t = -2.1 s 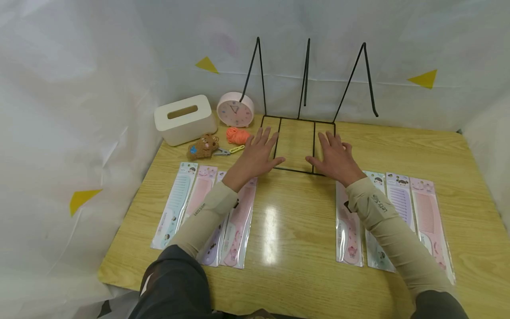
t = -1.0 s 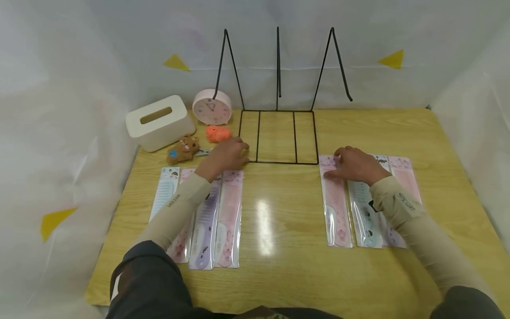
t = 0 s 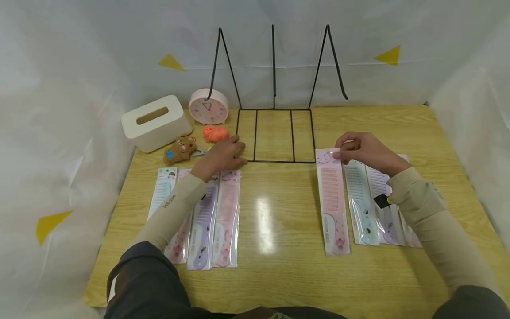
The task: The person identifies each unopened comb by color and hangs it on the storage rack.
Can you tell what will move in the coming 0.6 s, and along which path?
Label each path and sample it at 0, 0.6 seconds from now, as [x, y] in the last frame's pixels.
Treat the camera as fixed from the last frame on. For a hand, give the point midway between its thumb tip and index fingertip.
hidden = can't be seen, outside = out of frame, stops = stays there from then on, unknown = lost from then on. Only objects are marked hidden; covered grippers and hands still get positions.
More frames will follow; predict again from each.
pink comb in clear packaging: [332, 202] [336, 159]
right hand: [337, 151] [359, 124]

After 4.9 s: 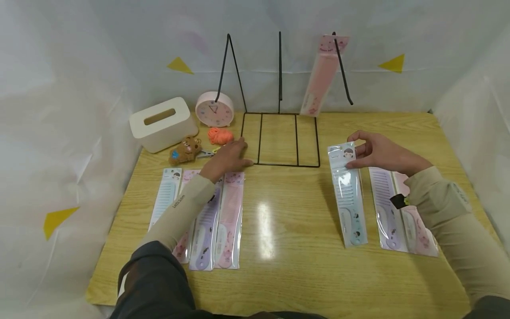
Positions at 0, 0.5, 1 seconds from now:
blue comb in clear packaging: [348, 193] [310, 165] [287, 141]
right hand: [349, 155] [317, 138] [296, 113]

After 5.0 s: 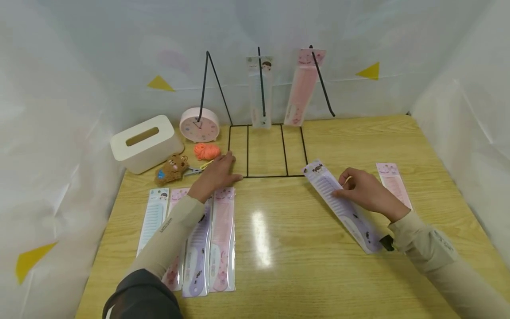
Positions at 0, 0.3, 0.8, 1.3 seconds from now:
purple comb in clear packaging: [343, 207] [302, 182] [233, 157] [225, 150]
right hand: [339, 191] [306, 174] [240, 153] [231, 147]

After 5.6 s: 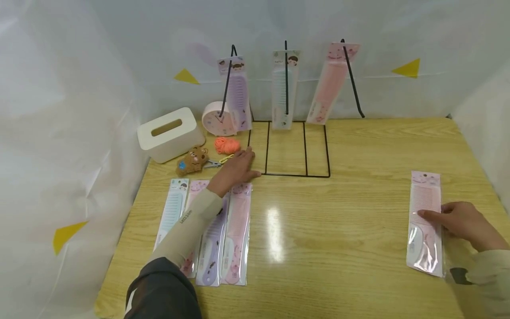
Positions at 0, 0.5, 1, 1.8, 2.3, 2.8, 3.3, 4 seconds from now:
pink comb in clear packaging: [426, 223] [389, 190] [363, 175] [342, 128] [336, 98] [340, 94] stops
right hand: [432, 214] [400, 189] [372, 179] [350, 132] [343, 105] [329, 151] [323, 162] [324, 162]

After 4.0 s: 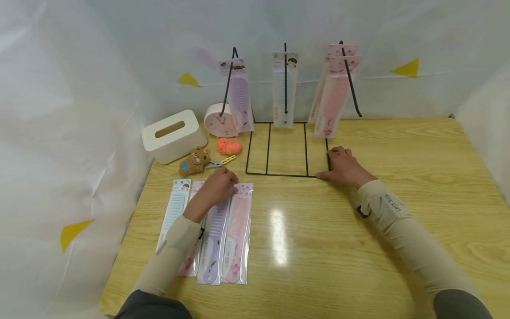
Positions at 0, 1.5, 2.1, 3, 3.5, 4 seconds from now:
pink comb in clear packaging: [238, 232] [246, 222] [281, 195] [338, 155] [337, 132] hidden
left hand: [241, 187] [250, 189] [291, 165] [345, 127] [342, 105] unknown

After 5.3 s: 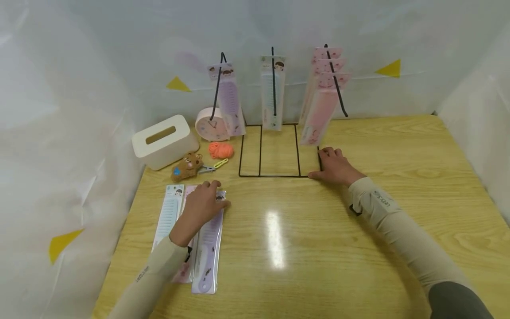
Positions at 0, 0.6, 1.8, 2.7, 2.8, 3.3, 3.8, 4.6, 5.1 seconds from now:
purple comb in clear packaging: [209, 241] [209, 241] [216, 240] [219, 187] [219, 182] [223, 165] [227, 154] [228, 117] [227, 116]
left hand: [228, 194] [219, 213] [219, 218] [216, 173] [215, 168] [218, 149] [222, 138] [224, 111] [223, 120]

